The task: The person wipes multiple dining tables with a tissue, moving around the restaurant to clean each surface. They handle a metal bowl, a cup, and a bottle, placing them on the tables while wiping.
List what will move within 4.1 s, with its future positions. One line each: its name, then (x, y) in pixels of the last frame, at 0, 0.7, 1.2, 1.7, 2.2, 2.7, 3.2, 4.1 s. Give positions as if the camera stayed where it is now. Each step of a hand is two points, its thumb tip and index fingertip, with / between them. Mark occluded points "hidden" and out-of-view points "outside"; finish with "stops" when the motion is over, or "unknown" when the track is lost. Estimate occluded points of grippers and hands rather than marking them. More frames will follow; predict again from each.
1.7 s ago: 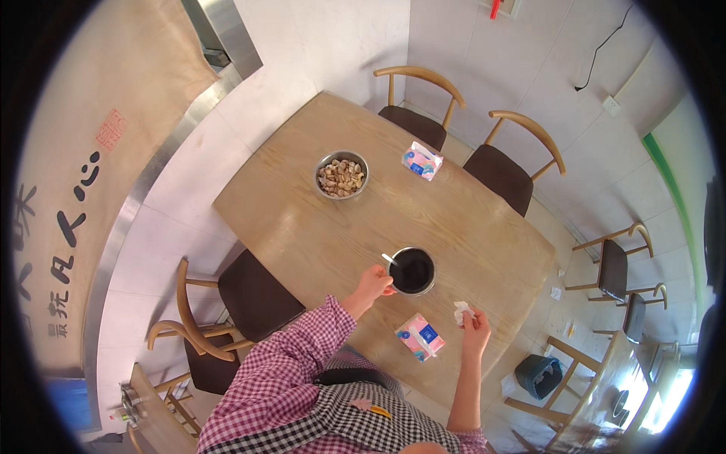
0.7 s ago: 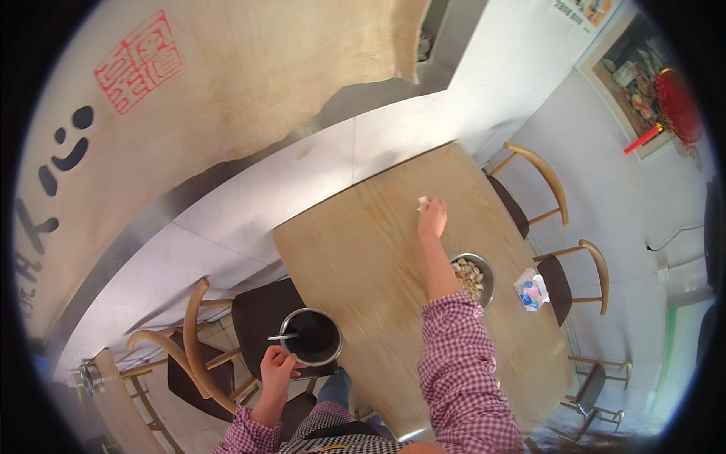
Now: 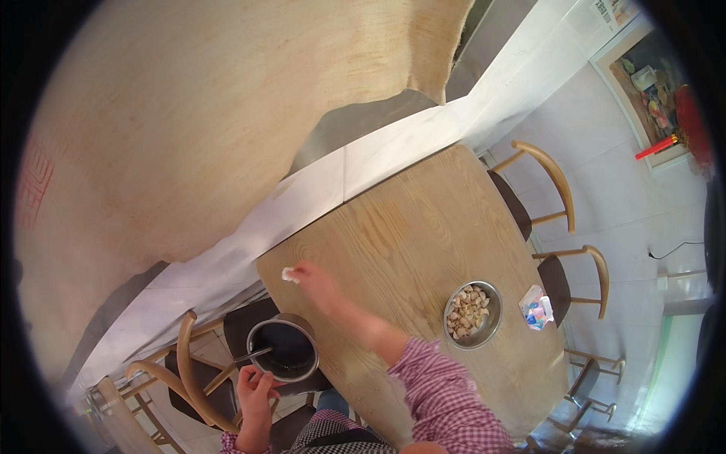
metal pot of dark sauce with spoon: (282, 348) (269, 338) (310, 279) (345, 228) stops
crumpled white tissue: (290, 275) (359, 202) (311, 365) (431, 385) outside (423, 453) stops
wooden dining table: (414, 301) (414, 301) (414, 301) (414, 301) (414, 301) (423, 317) (423, 307) (423, 314)
left hand: (268, 374)/(262, 371) (255, 363)/(248, 360) (288, 303)/(281, 299) (328, 254)/(322, 254) (284, 294)/(292, 297) (282, 296)/(288, 293) (283, 286)/(286, 287) (420, 318)/(412, 309)
right hand: (314, 255)/(313, 249) (353, 216)/(348, 214) (317, 368)/(315, 364) (435, 388)/(437, 385) outside/(408, 453) outside/(425, 452) outside/(427, 448) outside/(423, 451)

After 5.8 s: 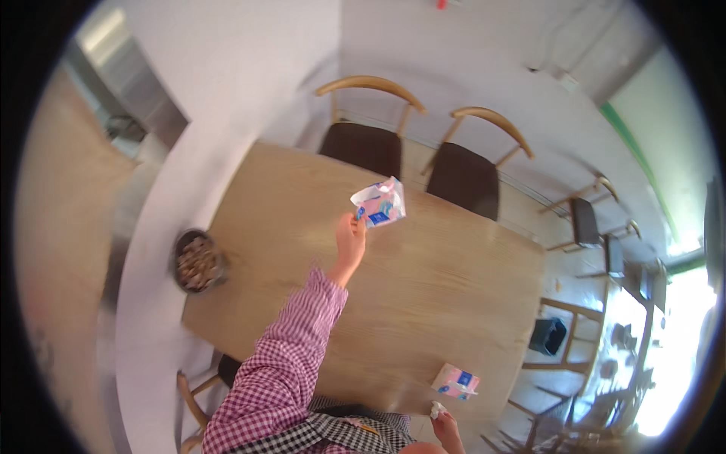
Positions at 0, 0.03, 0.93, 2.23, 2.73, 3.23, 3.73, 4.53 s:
pink and blue tissue pack: (380, 203) (368, 207) (190, 271) (190, 271) (190, 271) (190, 271) hidden hidden
pink and blue tissue pack: (456, 381) (456, 381) (456, 381) (391, 408) (195, 321) (254, 412) hidden hidden
crumpled white tissue: (438, 410) (438, 410) (436, 406) (510, 421) (506, 406) (502, 445) outside (568, 382)
left hand: (362, 220)/(358, 222) (349, 226)/(346, 229) (249, 354)/(258, 357) (371, 380)/(341, 368) (214, 321)/(209, 331) (433, 389)/(431, 387) (512, 389)/(510, 390) (574, 317)/(566, 316)
right hand: (440, 412)/(439, 407) (440, 412)/(439, 406) (438, 408)/(435, 402) (513, 424)/(512, 415) (509, 411)/(509, 401) (503, 449)/(503, 446) outside (568, 385)/(567, 384)

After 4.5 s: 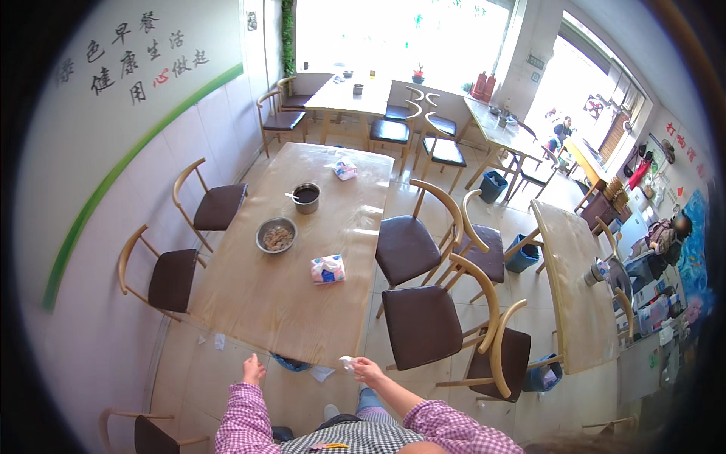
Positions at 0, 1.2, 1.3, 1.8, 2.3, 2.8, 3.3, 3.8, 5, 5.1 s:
crumpled white tissue: (347, 362) (348, 361) (349, 361) (352, 365) (380, 363) (421, 342) (394, 281) (336, 193) (292, 199) (296, 196)
wooden dining table: (301, 238) (303, 241) (304, 242) (305, 245) (307, 245) (298, 255) stops
left hand: (253, 353)/(256, 357) (230, 331)/(239, 334) (230, 333)/(239, 336) (232, 336)/(240, 340) (231, 334)/(239, 341) (248, 391)/(253, 392) (263, 413)/(266, 410) (306, 257)/(307, 253) (290, 219)/(288, 221) (290, 221)/(289, 224)
right hand: (351, 363)/(351, 362) (351, 361)/(352, 360) (352, 362)/(353, 361) (355, 364)/(355, 362) (384, 364)/(383, 361) (424, 342)/(423, 341) (399, 278)/(397, 277) (338, 193)/(336, 191) (292, 202)/(292, 195) (297, 199)/(299, 191)

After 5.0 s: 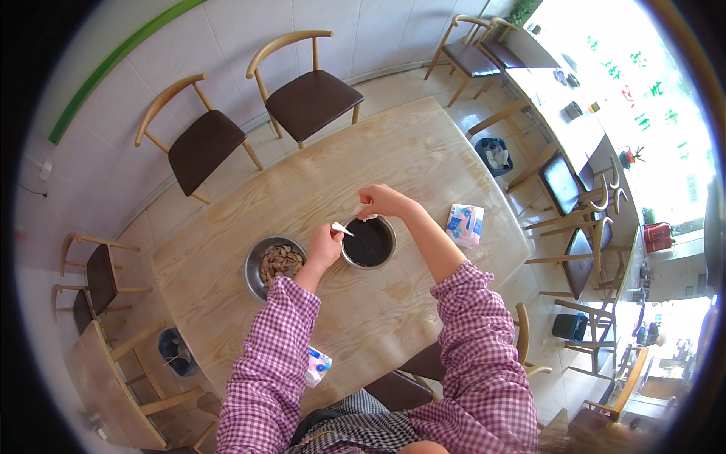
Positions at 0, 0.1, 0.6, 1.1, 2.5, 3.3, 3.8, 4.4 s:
crumpled white tissue: (365, 212) (374, 212) (395, 268) (397, 249) (350, 316) (255, 337) (313, 278) (323, 276)
metal bowl of garlic cloves: (276, 267) (276, 267) (276, 267) (276, 267) (276, 267) (294, 279) (376, 245) (365, 258)
left hand: (341, 233)/(337, 233) (339, 236)/(336, 235) (346, 266)/(344, 268) (347, 261)/(345, 264) (345, 329)/(342, 316) (255, 343)/(255, 342) (309, 287)/(315, 278) (321, 287)/(330, 275)
right hand: (361, 217)/(371, 204) (371, 218)/(384, 208) (389, 260)/(397, 270) (390, 244)/(403, 253) (352, 312)/(346, 311) (328, 291)/(333, 289) (399, 265)/(401, 266) (404, 261)/(393, 257)

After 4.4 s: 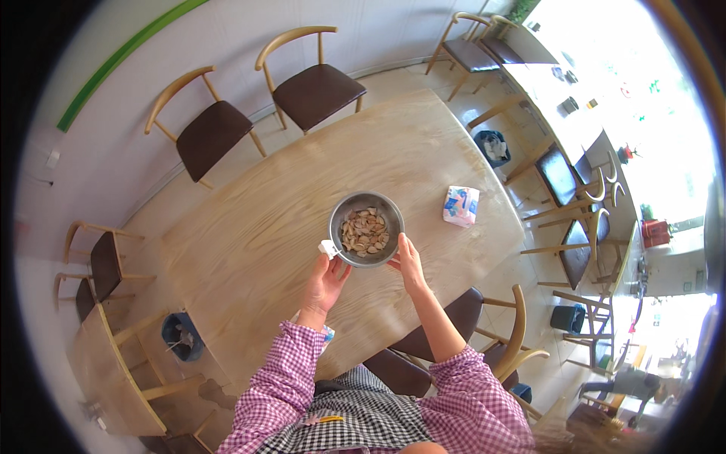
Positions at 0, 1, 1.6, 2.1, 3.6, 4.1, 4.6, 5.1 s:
crumpled white tissue: (328, 247) (249, 332) (262, 338) (244, 362) hidden hidden hidden hidden
pink and blue tissue pack: (324, 337) (332, 282) (361, 240) stops
pink and blue tissue pack: (461, 205) (461, 205) (462, 204) (333, 329) (158, 398) outside outside outside
left hand: (325, 257)/(334, 248) (247, 340)/(253, 332) (259, 344)/(263, 338) (242, 370)/(247, 363) (172, 402)/(177, 396) outside outside outside
right hand: (402, 236)/(393, 234) (359, 297)/(366, 299) (461, 220)/(463, 217) (355, 337)/(351, 329) (171, 403)/(167, 396) outside outside outside

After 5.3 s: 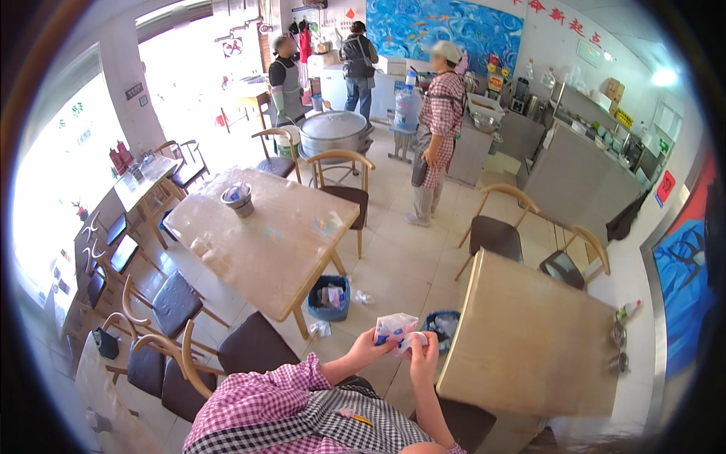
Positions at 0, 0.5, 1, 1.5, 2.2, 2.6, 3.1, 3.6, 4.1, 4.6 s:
pink and blue tissue pack: (396, 331) (380, 240) (403, 193) (389, 164) (360, 164) (370, 161) (380, 153) (388, 137) (408, 131) (413, 115)
white tissue sheet: (413, 339) (424, 236) (456, 209) (422, 152) (387, 145) (400, 151) (406, 147) (407, 133) (422, 132) (423, 117)
left hand: (394, 341)/(393, 334) (376, 244)/(377, 238) (403, 194)/(403, 196) (392, 164)/(390, 168) (364, 162)/(363, 166) (373, 159)/(369, 164) (383, 151)/(380, 156) (391, 136)/(391, 139) (409, 132)/(409, 134) (413, 114)/(411, 116)
right hand: (415, 336)/(416, 335) (453, 221)/(453, 224) (455, 191)/(455, 193) (421, 153)/(417, 145) (386, 144)/(379, 143) (398, 149)/(394, 149) (402, 143)/(403, 143) (405, 128)/(404, 128) (424, 127)/(422, 129) (424, 113)/(422, 114)

